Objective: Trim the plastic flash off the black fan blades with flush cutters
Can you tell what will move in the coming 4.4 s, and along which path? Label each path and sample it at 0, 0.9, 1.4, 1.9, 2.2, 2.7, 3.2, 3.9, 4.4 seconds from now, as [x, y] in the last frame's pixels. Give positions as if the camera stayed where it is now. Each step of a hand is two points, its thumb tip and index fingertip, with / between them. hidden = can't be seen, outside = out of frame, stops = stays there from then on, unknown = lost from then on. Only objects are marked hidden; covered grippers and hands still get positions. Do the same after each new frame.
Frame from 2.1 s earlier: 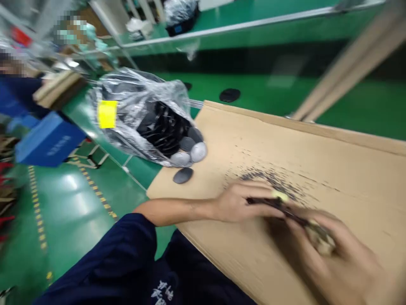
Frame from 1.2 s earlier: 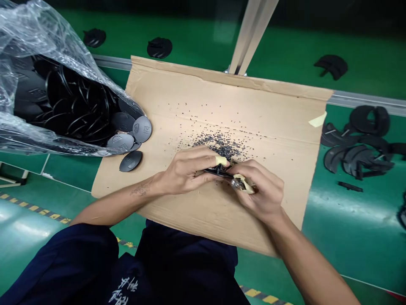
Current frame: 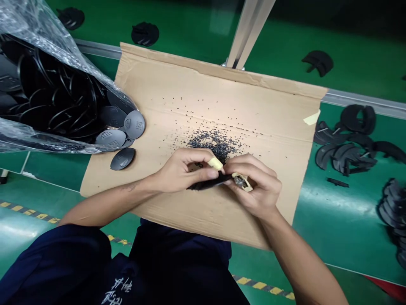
flush cutters with yellow handles: [242, 181] [237, 169] [242, 167] [251, 166] [233, 193] [239, 171] [239, 170] [243, 159] [240, 163]
black fan blade assembly: [208, 180] [213, 168] [210, 166] [214, 162] [217, 167] [214, 172] [216, 166] [197, 37] [174, 40]
left hand: [217, 175]/[221, 175] [215, 170]/[232, 158] [218, 173]/[228, 160] [215, 164]/[221, 155] [207, 159]/[222, 157] [213, 169]/[222, 164] [217, 171]/[224, 163] [200, 41]/[203, 29] [273, 71]/[262, 78]
right hand: [224, 174]/[222, 174] [234, 162]/[230, 155] [243, 157]/[236, 156] [233, 163]/[235, 154] [232, 178]/[226, 176] [239, 161]/[233, 154] [242, 160]/[234, 159] [250, 157]/[246, 151] [249, 161]/[244, 152]

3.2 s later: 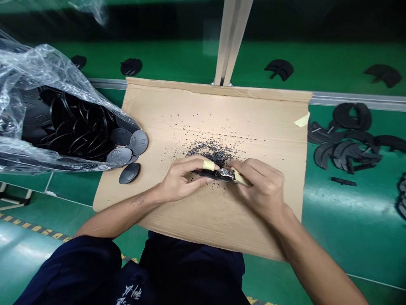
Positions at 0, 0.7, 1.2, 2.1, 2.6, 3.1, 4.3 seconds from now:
flush cutters with yellow handles: [233, 175] [238, 165] [235, 169] [247, 182] [255, 162] [250, 166] [244, 170]
black fan blade assembly: [213, 174] [187, 66] [169, 70] stops
curved black fan blade: [279, 69] [279, 69] [279, 69] [206, 156] [231, 167] [225, 177] [222, 179]
black plastic disc: [129, 173] [129, 173] [129, 173] [135, 170] [139, 169] [214, 172] [215, 176]
left hand: [212, 178]/[217, 169] [188, 70]/[190, 61] [251, 87]/[244, 93] [203, 155]/[203, 158] [142, 171]/[138, 167] [218, 169]/[226, 154] [218, 176]/[224, 160]
right hand: [235, 166]/[229, 165] [244, 162]/[239, 157] [243, 166]/[237, 158] [241, 173]/[232, 171] [230, 160]/[236, 159] [224, 172]/[228, 165] [219, 172]/[227, 170]

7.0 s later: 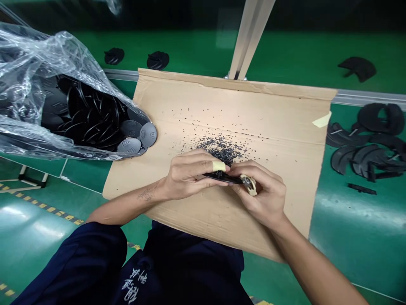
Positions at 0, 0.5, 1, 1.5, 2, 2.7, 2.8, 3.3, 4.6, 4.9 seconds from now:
flush cutters with yellow handles: [249, 184] [248, 179] [246, 189] [262, 178] [242, 174] [246, 168] [241, 170] [243, 167] [246, 174] [245, 175]
curved black fan blade: [223, 178] [219, 182] [214, 191] [214, 167] [217, 172] [215, 171] [215, 171] [214, 162] [222, 173] [222, 177]
black plastic disc: [219, 177] [215, 183] [212, 193] [213, 167] [215, 172] [213, 171] [213, 171] [212, 162] [220, 174] [220, 178]
left hand: [229, 184]/[233, 170] [223, 178]/[224, 175] [227, 187]/[222, 181] [227, 174]/[232, 162] [224, 177]/[234, 162] [227, 177]/[232, 166] [226, 174]/[232, 165] [223, 167]/[227, 157] [214, 167]/[228, 165] [213, 167]/[229, 168]
right hand: [226, 178]/[227, 177] [225, 182]/[227, 174] [226, 183]/[226, 182] [239, 170]/[238, 164] [240, 168]/[234, 162] [249, 162]/[242, 160] [249, 162]/[242, 158] [248, 163]/[241, 155] [251, 164]/[242, 160] [251, 163]/[243, 159]

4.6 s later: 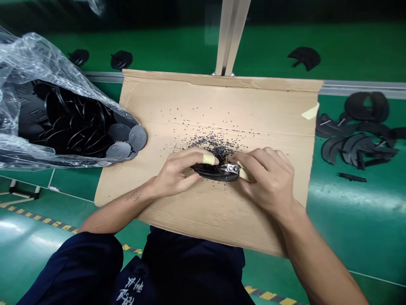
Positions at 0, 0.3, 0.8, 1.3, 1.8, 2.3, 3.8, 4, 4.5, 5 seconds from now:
flush cutters with yellow handles: [237, 171] [236, 172] [234, 175] [242, 164] [243, 168] [242, 158] [257, 162] [249, 170] [244, 167] [245, 175]
curved black fan blade: [215, 172] [215, 176] [215, 179] [212, 162] [182, 55] [166, 61] stops
curved black fan blade: [304, 58] [304, 58] [304, 58] [304, 58] [304, 58] [304, 58] [221, 164] [219, 170] [221, 174] [217, 166]
black plastic disc: [214, 173] [214, 176] [214, 179] [210, 162] [182, 55] [166, 61] stops
black plastic disc: [137, 137] [137, 137] [137, 137] [137, 137] [137, 137] [137, 137] [176, 154] [213, 175] [216, 175] [209, 169]
left hand: [204, 167]/[217, 164] [203, 167]/[219, 167] [207, 172]/[220, 168] [208, 164]/[213, 155] [184, 54]/[185, 52] [265, 89]/[255, 93] [177, 154]/[178, 138] [215, 172]/[227, 153] [214, 171]/[231, 154] [217, 172]/[217, 159]
right hand: [241, 161]/[233, 157] [241, 160]/[233, 157] [241, 161]/[235, 162] [248, 158]/[239, 154] [242, 165]/[244, 151] [241, 165]/[237, 155] [230, 166]/[241, 167] [221, 178]/[226, 170] [216, 172]/[221, 164] [222, 171]/[228, 164]

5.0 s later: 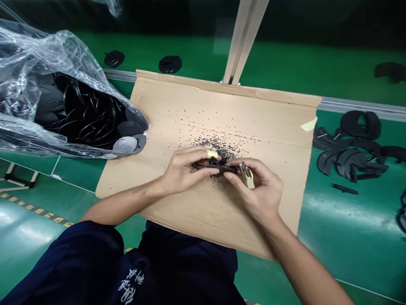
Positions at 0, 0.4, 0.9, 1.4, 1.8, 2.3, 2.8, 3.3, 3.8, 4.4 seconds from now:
flush cutters with yellow handles: [247, 175] [242, 180] [238, 181] [247, 176] [238, 187] [242, 182] [234, 174] [233, 175] [241, 169] [253, 173]
curved black fan blade: [218, 168] [218, 172] [216, 177] [209, 171] [206, 189] [211, 173] [210, 174] [207, 173] [206, 161] [215, 172]
black plastic disc: [213, 168] [213, 171] [211, 175] [206, 170] [204, 187] [208, 171] [208, 171] [208, 171] [208, 160] [216, 170]
left hand: [221, 170]/[221, 159] [220, 176]/[227, 163] [217, 178]/[221, 169] [218, 175]/[223, 164] [216, 178]/[217, 180] [214, 179]/[222, 164] [214, 176]/[222, 164] [217, 178]/[223, 166] [214, 166]/[217, 151] [205, 166]/[223, 162]
right hand: [225, 170]/[231, 165] [224, 172]/[224, 170] [222, 175]/[220, 175] [223, 174]/[225, 164] [223, 180]/[220, 180] [226, 176]/[224, 172] [232, 167]/[228, 161] [236, 167]/[230, 166] [230, 167]/[229, 159] [240, 167]/[234, 160]

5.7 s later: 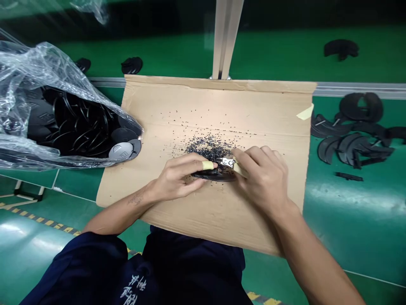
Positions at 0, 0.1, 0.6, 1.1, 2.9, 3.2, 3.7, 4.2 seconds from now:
flush cutters with yellow handles: [233, 165] [230, 167] [234, 162] [233, 167] [264, 176] [238, 175] [252, 159] [244, 165]
curved black fan blade: [213, 174] [214, 175] [177, 83] [186, 70] [166, 67] stops
curved black fan blade: [341, 48] [341, 48] [341, 48] [341, 48] [203, 159] [214, 169] [226, 153] [222, 161]
black plastic disc: [212, 175] [213, 176] [177, 83] [186, 70] [166, 67] stops
black plastic disc: [121, 152] [121, 152] [121, 152] [121, 152] [121, 152] [121, 152] [118, 148] [202, 164]
left hand: [205, 175]/[218, 166] [206, 175]/[217, 167] [167, 66]/[175, 78] [190, 63]/[188, 65] [207, 174]/[212, 169] [192, 182]/[198, 182] [128, 141]/[125, 142] [213, 158]/[215, 145]
right hand: [239, 158]/[230, 153] [240, 158]/[228, 153] [240, 157]/[234, 151] [236, 166]/[233, 160] [242, 185]/[236, 163] [215, 178]/[221, 170] [226, 157]/[238, 164] [219, 163]/[222, 162]

